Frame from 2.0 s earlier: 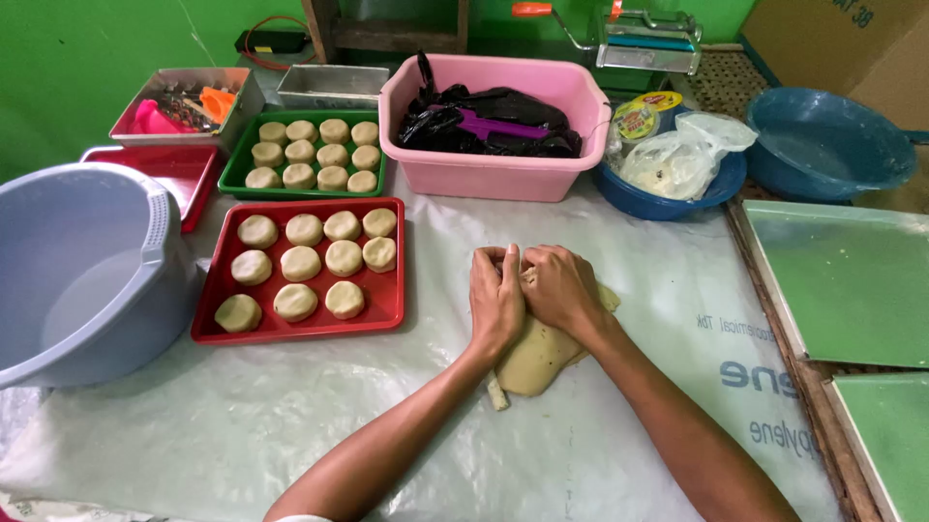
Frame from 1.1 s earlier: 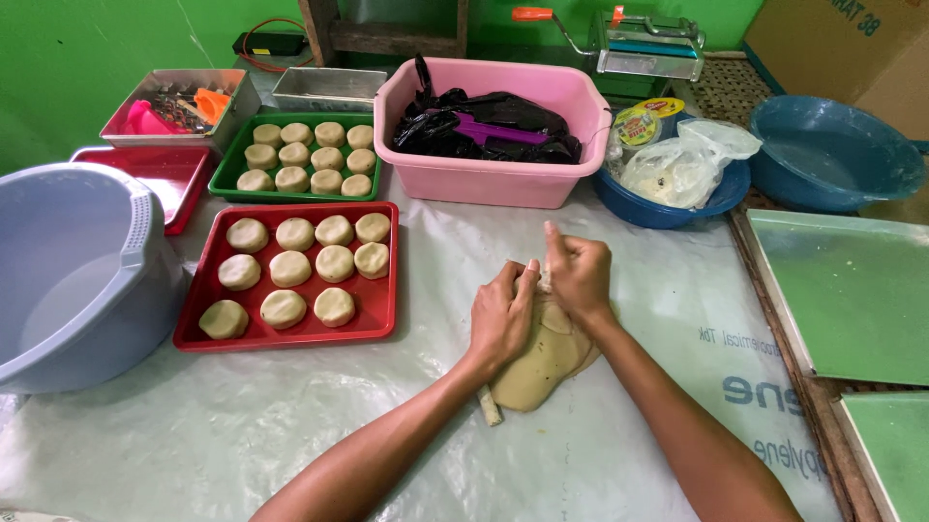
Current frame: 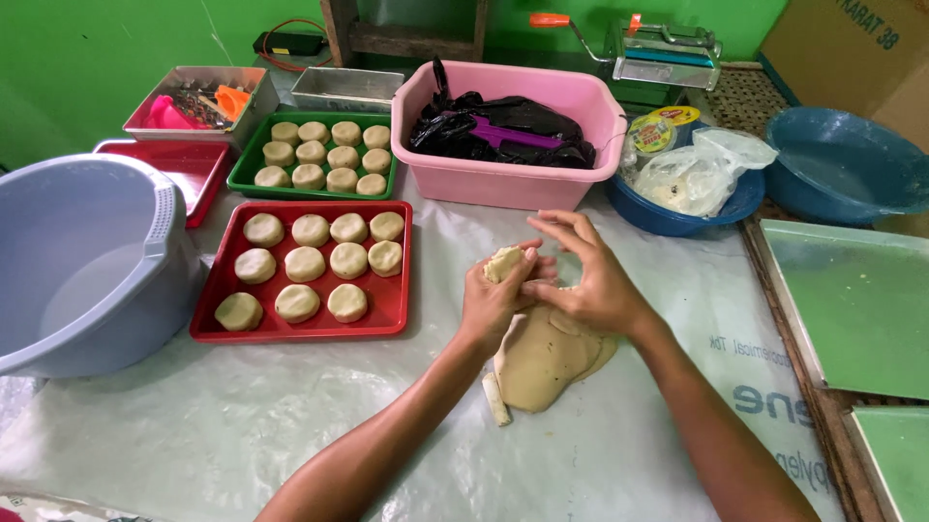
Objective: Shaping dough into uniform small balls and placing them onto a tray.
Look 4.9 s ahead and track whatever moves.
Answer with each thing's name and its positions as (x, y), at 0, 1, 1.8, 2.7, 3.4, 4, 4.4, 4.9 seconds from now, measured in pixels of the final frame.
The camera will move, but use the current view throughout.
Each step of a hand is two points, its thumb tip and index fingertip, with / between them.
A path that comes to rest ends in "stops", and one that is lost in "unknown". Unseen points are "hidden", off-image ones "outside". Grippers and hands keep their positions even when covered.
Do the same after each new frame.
small lump of pale dough: (502, 265) (498, 282) (500, 277) (509, 275) (506, 279) (511, 279) (521, 289) (529, 287)
left hand: (529, 253)/(530, 249) (481, 251)/(510, 301) (492, 245)/(523, 262) (536, 286)/(532, 276) (533, 261)/(530, 308) (521, 284)/(531, 260) (550, 267)/(528, 320) (549, 278)/(535, 316)
right hand: (526, 291)/(524, 225) (526, 284)/(522, 282) (557, 264)/(546, 241) (552, 273)/(546, 240) (557, 263)/(545, 249) (563, 255)/(539, 253) (575, 260)/(550, 244) (551, 272)/(537, 259)

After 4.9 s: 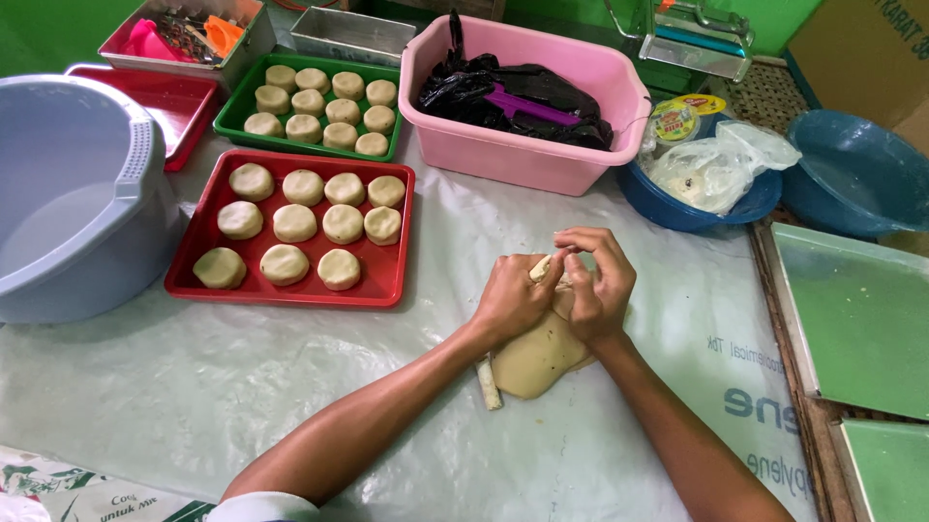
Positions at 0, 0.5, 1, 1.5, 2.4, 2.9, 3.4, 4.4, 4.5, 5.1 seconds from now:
small lump of pale dough: (540, 268) (532, 265) (533, 263) (536, 260) (526, 263) (525, 264) (508, 261) (519, 273) (523, 274) (571, 275)
left hand: (562, 261)/(543, 299) (555, 273)/(544, 282) (539, 263)/(546, 267) (536, 266)/(551, 258) (548, 269)/(554, 270) (543, 255)/(541, 271) (524, 245)/(527, 255) (523, 237)/(534, 289) (529, 236)/(539, 287) (506, 218)/(570, 246)
right hand: (569, 255)/(554, 240) (537, 272)/(528, 253) (535, 256)/(522, 250) (530, 254)/(530, 247) (598, 227)/(582, 224) (550, 291)/(549, 273) (533, 292)/(532, 263) (539, 277)/(544, 274) (539, 268)/(543, 273) (544, 249)/(536, 235)

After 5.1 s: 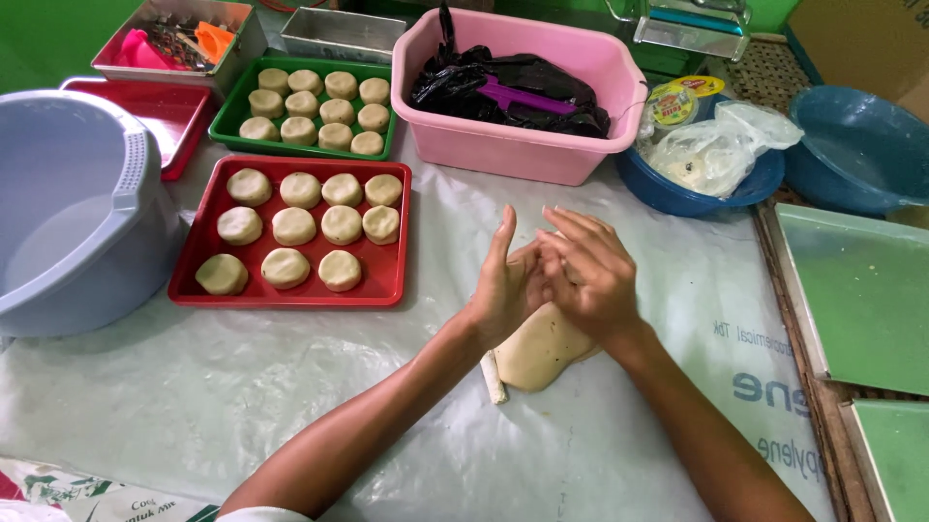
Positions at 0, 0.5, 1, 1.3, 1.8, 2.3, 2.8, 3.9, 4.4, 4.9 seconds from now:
small lump of pale dough: (572, 273) (602, 257) (530, 253) (517, 256) (519, 273) (522, 271) (523, 271) (509, 272) (526, 267) (514, 253)
left hand: (504, 217)/(571, 242) (506, 222)/(542, 231) (509, 218)/(536, 214) (548, 251)/(557, 253) (532, 227)/(532, 295) (549, 245)/(536, 302) (551, 255)/(539, 304) (507, 226)/(528, 276) (529, 235)/(541, 276) (551, 247)/(542, 245)
right hand: (543, 247)/(534, 234) (593, 215)/(589, 273) (529, 269)/(523, 224) (515, 278)/(517, 222) (546, 270)/(540, 260) (542, 273)/(532, 246) (548, 273)/(529, 261) (555, 259)/(555, 237) (553, 252)/(552, 241) (535, 274)/(537, 257)

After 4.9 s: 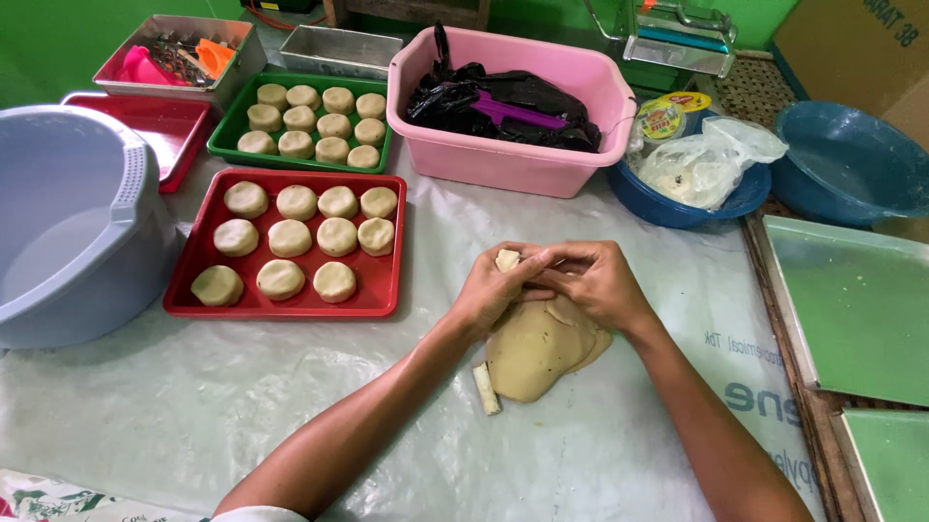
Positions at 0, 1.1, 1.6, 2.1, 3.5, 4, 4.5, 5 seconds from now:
small lump of pale dough: (508, 262) (509, 269) (510, 263) (551, 285) (514, 282) (525, 293) (524, 281) (539, 276)
left hand: (544, 256)/(536, 254) (534, 237)/(514, 293) (540, 251)/(522, 291) (476, 217)/(560, 250) (521, 241)/(550, 242) (542, 253)/(557, 250) (527, 251)/(540, 260) (522, 266)/(541, 247)
right hand: (529, 282)/(531, 265) (571, 237)/(560, 231) (569, 240)/(560, 231) (513, 282)/(520, 247) (514, 293)/(505, 265) (570, 250)/(556, 215) (569, 248)/(540, 246) (513, 299)/(523, 233)

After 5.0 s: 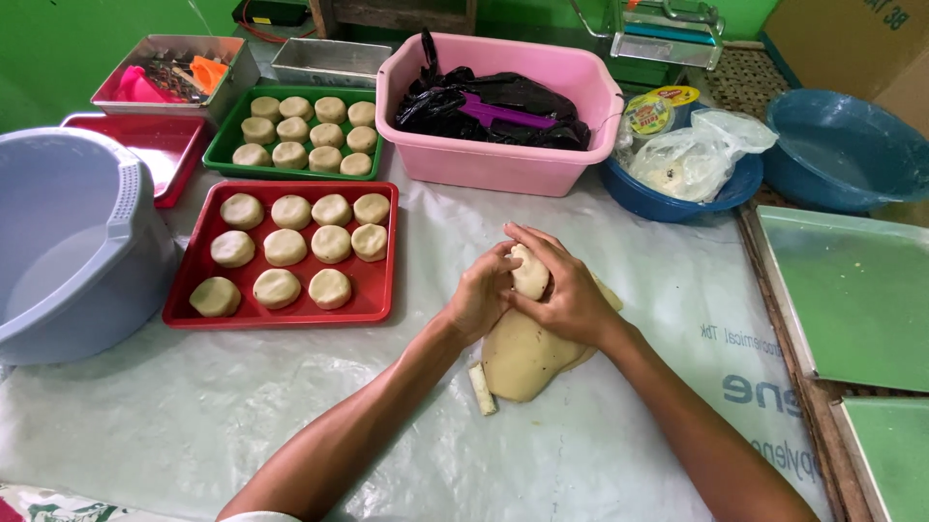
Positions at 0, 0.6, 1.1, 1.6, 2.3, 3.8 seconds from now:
small lump of pale dough: (528, 273) (553, 266) (531, 263) (532, 270) (558, 253) (568, 262)
left hand: (511, 263)/(530, 243) (524, 243)/(535, 250) (554, 262)/(550, 273) (551, 258)/(544, 282) (492, 236)/(520, 261) (504, 245)/(522, 268)
right hand: (503, 297)/(509, 231) (532, 258)/(537, 253) (520, 293)/(524, 238) (516, 300)/(519, 227) (528, 261)/(534, 223) (541, 243)/(538, 218)

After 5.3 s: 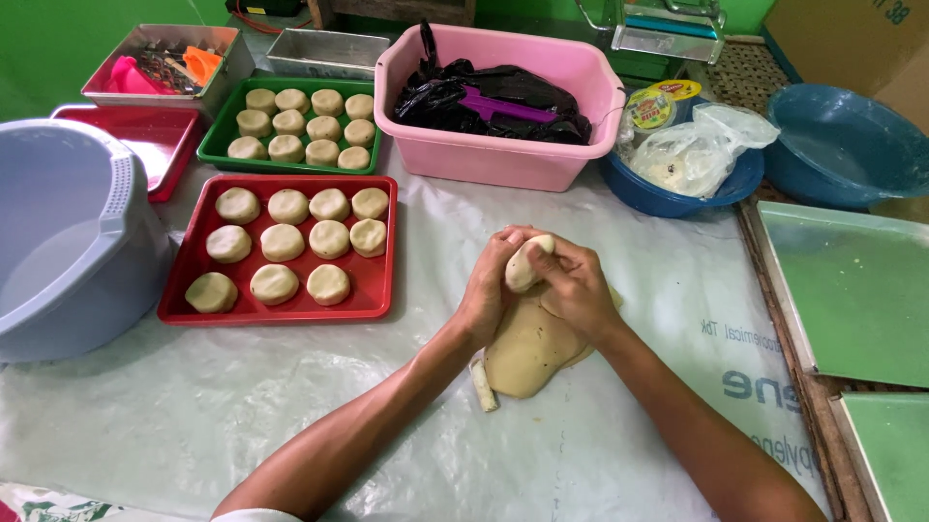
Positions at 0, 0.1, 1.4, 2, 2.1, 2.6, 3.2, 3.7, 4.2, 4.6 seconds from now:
small lump of pale dough: (527, 262) (520, 265) (515, 279) (510, 270) (507, 267) (513, 285) (522, 283) (520, 256) (520, 273) (530, 267)
left hand: (523, 229)/(547, 232) (517, 229)/(539, 239) (535, 261)/(540, 273) (546, 250)/(545, 257) (536, 251)/(541, 242) (532, 246)/(539, 281) (536, 234)/(529, 285) (529, 247)/(514, 219) (543, 286)/(513, 212) (545, 290)/(523, 231)
right hand: (523, 243)/(512, 227) (510, 261)/(502, 239) (544, 255)/(534, 212) (543, 259)/(533, 227) (549, 257)/(537, 223) (554, 250)/(544, 221) (541, 259)/(535, 232) (509, 286)/(513, 217) (506, 296)/(507, 245) (529, 276)/(525, 255)

